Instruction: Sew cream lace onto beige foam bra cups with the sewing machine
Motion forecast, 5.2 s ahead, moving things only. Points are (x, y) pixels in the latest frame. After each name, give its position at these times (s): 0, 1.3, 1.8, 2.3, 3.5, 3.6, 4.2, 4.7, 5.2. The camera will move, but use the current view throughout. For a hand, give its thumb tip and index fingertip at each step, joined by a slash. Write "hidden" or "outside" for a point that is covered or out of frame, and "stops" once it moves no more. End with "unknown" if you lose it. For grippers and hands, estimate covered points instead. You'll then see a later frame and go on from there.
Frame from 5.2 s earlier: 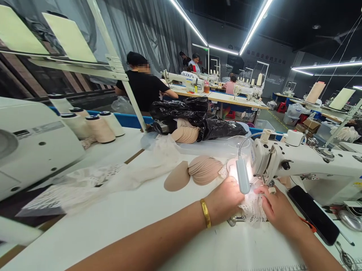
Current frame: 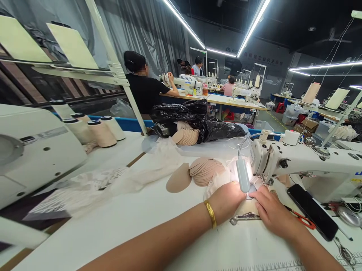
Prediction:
cream lace and mesh piece: hidden (159, 164) (107, 172) (202, 219) outside outside (233, 241) (231, 249) (223, 244)
cream lace and mesh piece: hidden hidden hidden (142, 202) hidden hidden (147, 196) stops
small metal thread snips: hidden hidden hidden (287, 210) (222, 233) (229, 233) (250, 220) (286, 228) (286, 228)
left hand: (242, 198)/(244, 202) (149, 176)/(148, 169) (115, 131)/(121, 136) (165, 183)/(172, 182) (220, 254)/(232, 208) (203, 241)/(221, 204) (228, 226)/(236, 217) (234, 229)/(226, 226) (189, 183)/(191, 180)

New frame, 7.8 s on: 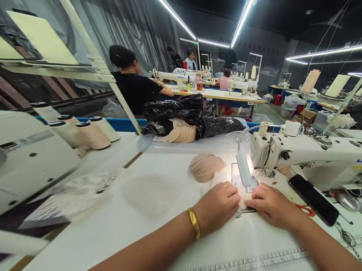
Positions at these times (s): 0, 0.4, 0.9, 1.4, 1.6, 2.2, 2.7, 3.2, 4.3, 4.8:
cream lace and mesh piece: (229, 184) (228, 183) (225, 180) (228, 173) (228, 170) (227, 206) (232, 225) (232, 230) (234, 239) (236, 241)
beige foam cup pad: hidden hidden hidden hidden hidden (230, 211) (230, 239) (234, 253) (237, 260) (237, 262)
right hand: (257, 203)/(245, 207) (258, 202)/(246, 207) (255, 199)/(246, 199) (257, 193)/(250, 194) (257, 192)/(251, 194) (241, 202)/(242, 186) (252, 247)/(253, 218) (257, 249)/(259, 214) (255, 253)/(255, 224) (254, 246)/(254, 223)

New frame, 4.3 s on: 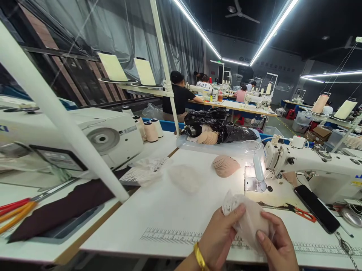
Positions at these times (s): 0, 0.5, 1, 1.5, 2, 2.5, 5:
cream lace and mesh piece: (246, 217) (247, 219) (246, 218) (261, 222) (258, 219) (258, 219) (260, 191)
left hand: (247, 204)/(251, 201) (245, 200)/(249, 198) (249, 203)/(251, 202) (249, 230)/(248, 236) (245, 211)/(250, 217) (245, 208)/(251, 213) (249, 195)/(251, 194)
right hand: (261, 232)/(261, 215) (260, 227)/(261, 215) (261, 227)/(261, 212) (262, 198)/(261, 207) (266, 195)/(258, 198) (267, 193)/(257, 193) (273, 191)/(265, 188)

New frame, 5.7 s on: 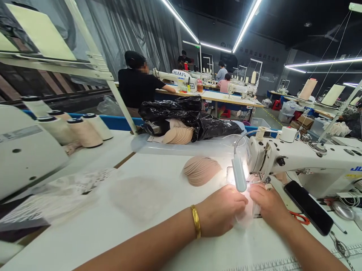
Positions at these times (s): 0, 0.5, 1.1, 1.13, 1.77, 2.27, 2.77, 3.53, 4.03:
cream lace and mesh piece: (245, 205) (245, 201) (244, 199) (244, 199) (245, 198) (244, 193) (236, 187) (233, 175) (233, 175)
cream lace and mesh piece: (139, 197) (139, 197) (139, 197) (139, 197) (139, 197) (139, 197) (139, 197) (139, 197) (183, 197)
right hand: (262, 197)/(252, 202) (260, 197)/(246, 195) (262, 199)/(248, 193) (262, 199)/(248, 193) (264, 192)/(254, 188) (261, 201)/(252, 203) (258, 202)/(248, 203) (256, 202)/(248, 200) (242, 226)/(235, 213)

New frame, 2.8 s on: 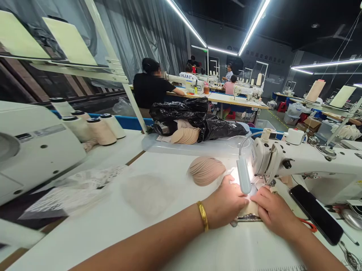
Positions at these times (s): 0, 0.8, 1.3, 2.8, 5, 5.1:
cream lace and mesh piece: (240, 188) (237, 175) stops
cream lace and mesh piece: (148, 194) (148, 194) (189, 195) (215, 221) (215, 248) (218, 254)
stack of beige foam pads: (186, 135) hidden hidden (180, 131) (178, 169) (178, 169)
beige foam cup pad: hidden hidden hidden hidden (192, 190) (208, 230)
left hand: (239, 202)/(237, 209) (189, 225)/(200, 201) (178, 193)/(175, 197) (189, 134)/(188, 131) (187, 179)/(188, 178) (206, 213)/(203, 216)
right hand: (263, 205)/(252, 205) (260, 205)/(252, 202) (246, 229)/(239, 215) (237, 208)/(237, 221) (250, 221)/(244, 215) (253, 219)/(244, 215)

